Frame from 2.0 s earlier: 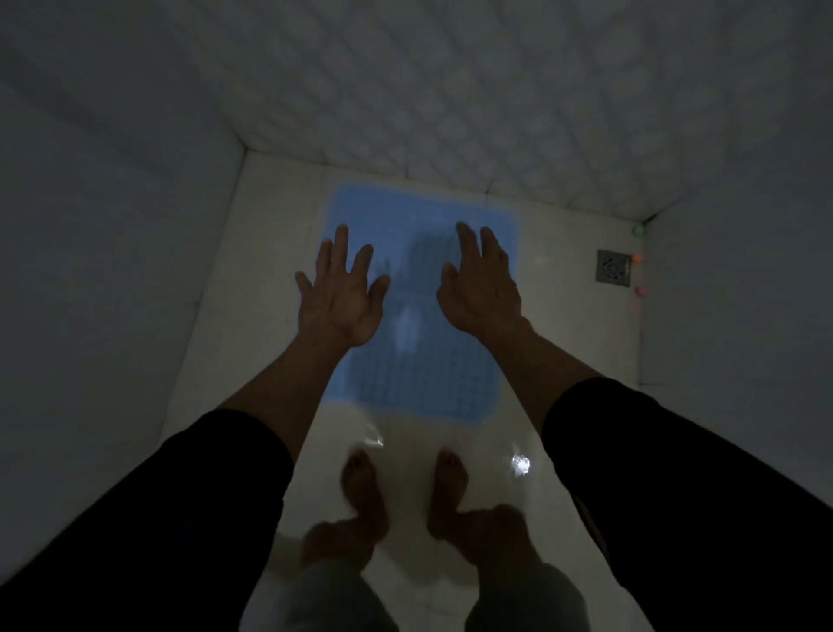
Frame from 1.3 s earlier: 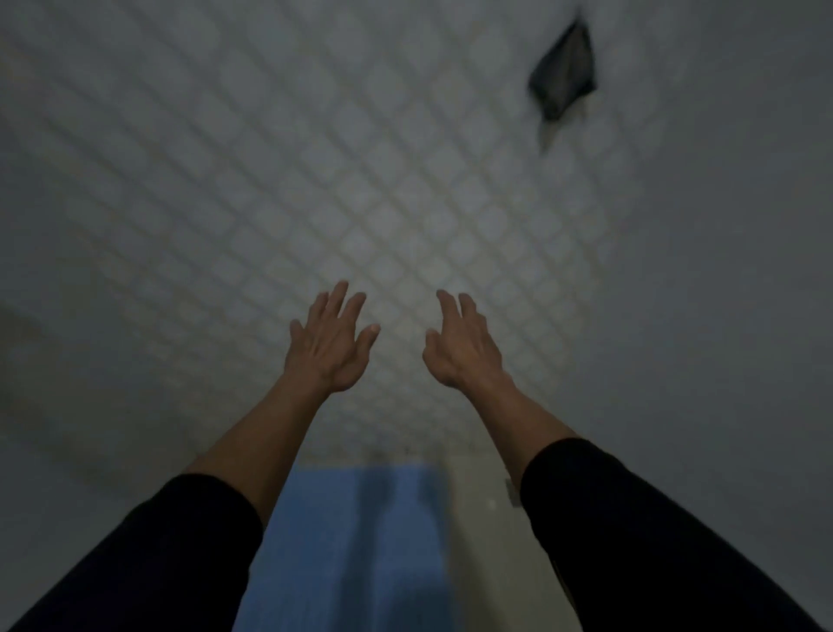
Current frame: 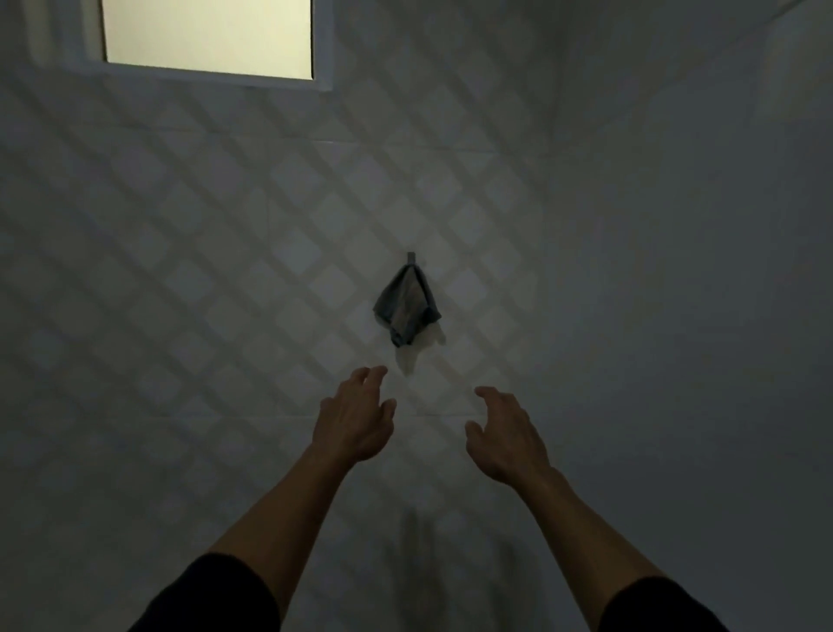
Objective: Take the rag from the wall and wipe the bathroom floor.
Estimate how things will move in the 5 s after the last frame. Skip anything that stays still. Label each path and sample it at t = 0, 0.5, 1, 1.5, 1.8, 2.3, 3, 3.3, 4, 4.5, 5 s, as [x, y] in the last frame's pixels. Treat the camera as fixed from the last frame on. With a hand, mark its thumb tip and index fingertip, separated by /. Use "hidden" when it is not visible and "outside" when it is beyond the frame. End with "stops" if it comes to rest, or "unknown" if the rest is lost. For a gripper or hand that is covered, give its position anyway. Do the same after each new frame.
gray cloth rag: [407, 305] [407, 305] [415, 299] [402, 286] [409, 361] [434, 612] outside outside outside outside outside
left hand: [394, 397]/[381, 365] [390, 331]/[377, 309] [406, 295]/[398, 296] [376, 283]/[377, 287] [379, 354]/[378, 372] [426, 604]/[400, 601] outside outside outside outside outside
right hand: [469, 420]/[478, 386] [438, 348]/[446, 329] [426, 309]/[428, 307] [426, 288]/[427, 284] [426, 341]/[428, 346] [471, 586]/[475, 581] outside outside outside outside outside

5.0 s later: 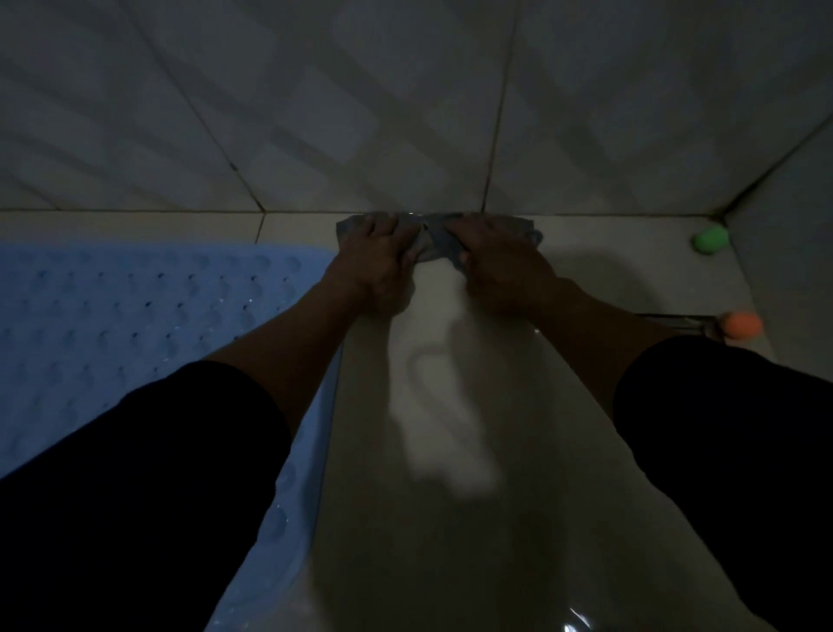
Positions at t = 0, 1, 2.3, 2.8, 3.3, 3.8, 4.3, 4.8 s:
gray cloth rag: [437, 237] [438, 386] outside outside outside outside outside outside
left hand: [414, 259]/[403, 247] [397, 414]/[406, 363] outside outside outside outside outside outside
right hand: [466, 261]/[449, 220] [464, 410]/[452, 366] outside outside outside outside outside outside

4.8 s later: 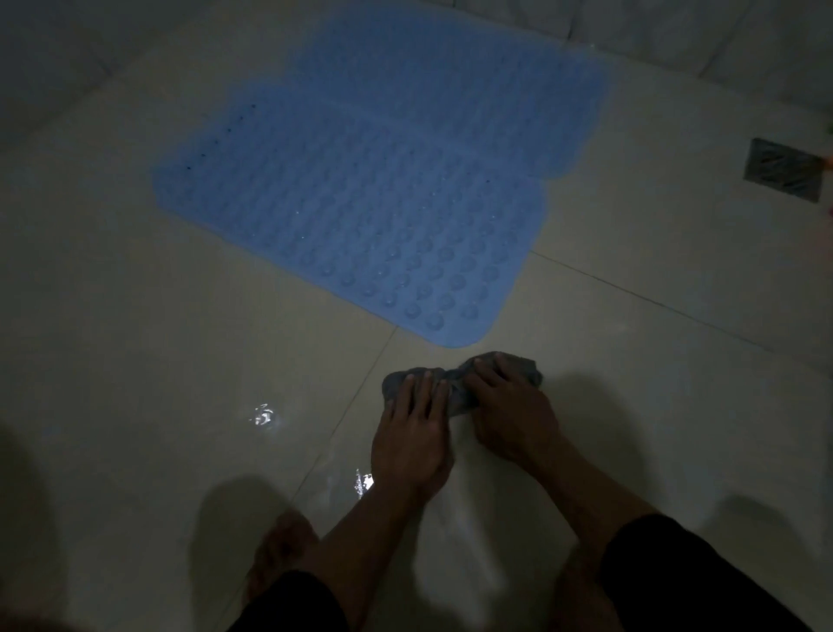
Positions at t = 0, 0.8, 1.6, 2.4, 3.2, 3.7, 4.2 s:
gray cloth rag: [459, 386] [298, 334] [211, 281] [128, 219] [165, 133] [216, 84] [241, 61]
left hand: [446, 440]/[440, 390] [289, 360]/[278, 340] [202, 299]/[190, 277] [133, 232]/[115, 220] [157, 135]/[162, 142] [214, 102]/[215, 75] [235, 77]/[240, 49]
right hand: [480, 414]/[471, 394] [331, 341]/[317, 336] [235, 279]/[236, 279] [159, 218]/[147, 212] [179, 165]/[184, 139] [229, 94]/[232, 85] [247, 82]/[252, 69]

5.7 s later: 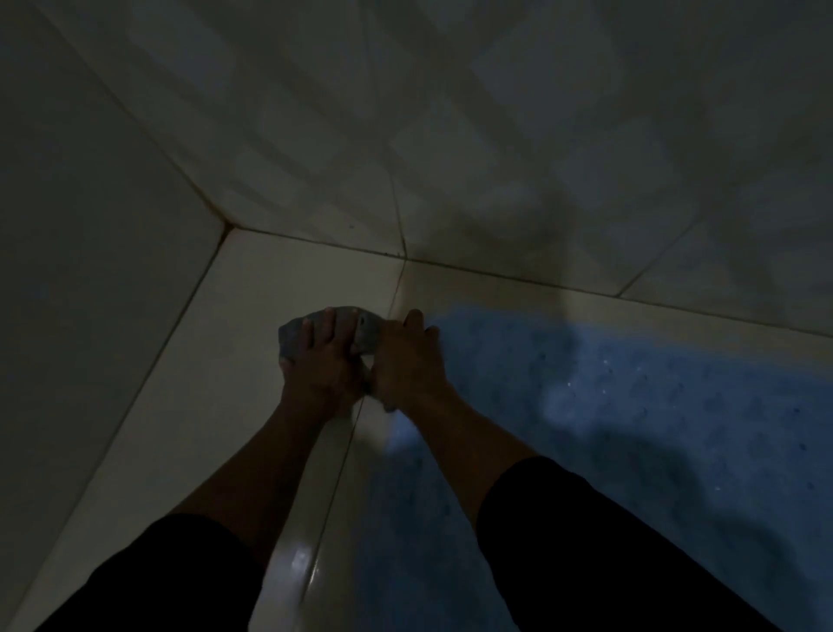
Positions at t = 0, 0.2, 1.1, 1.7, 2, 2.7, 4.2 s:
gray cloth rag: [363, 334] [367, 319] [413, 258] [478, 284] [528, 292] [701, 325] outside
left hand: [377, 361]/[360, 321] [375, 346]/[356, 326] [408, 258]/[407, 244] [443, 311]/[432, 274] [490, 309]/[484, 276] [675, 353]/[670, 309] outside
right hand: [375, 368]/[375, 340] [389, 341]/[390, 322] [444, 265]/[429, 236] [532, 333]/[507, 305] [581, 325]/[566, 325] [771, 342]/[745, 334] outside

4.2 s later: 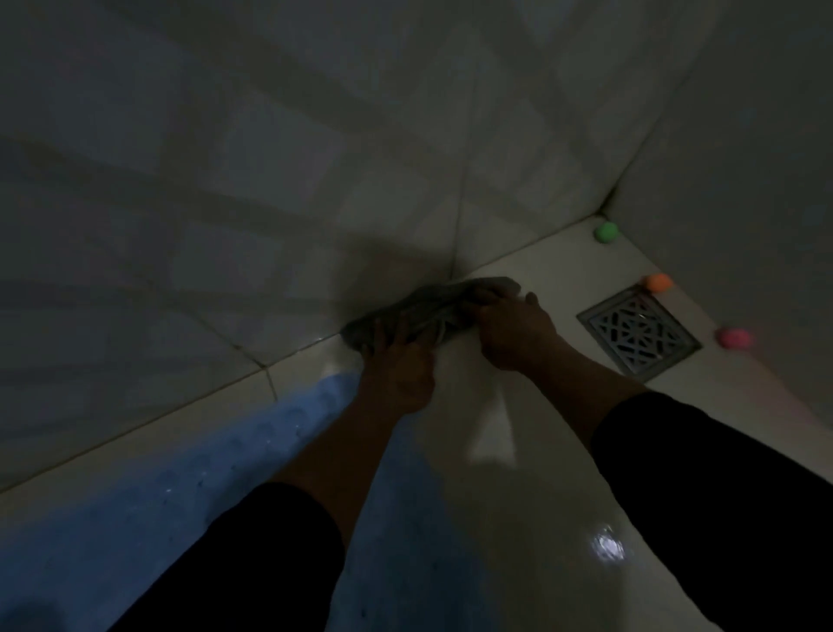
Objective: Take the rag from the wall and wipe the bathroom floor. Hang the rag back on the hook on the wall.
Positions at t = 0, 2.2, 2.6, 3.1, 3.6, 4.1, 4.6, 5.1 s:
gray cloth rag: [433, 313] [266, 369] hidden hidden hidden hidden hidden hidden
left hand: [429, 357]/[431, 322] [231, 300]/[262, 331] unknown
right hand: [482, 326]/[462, 300] [248, 299]/[243, 347] unknown

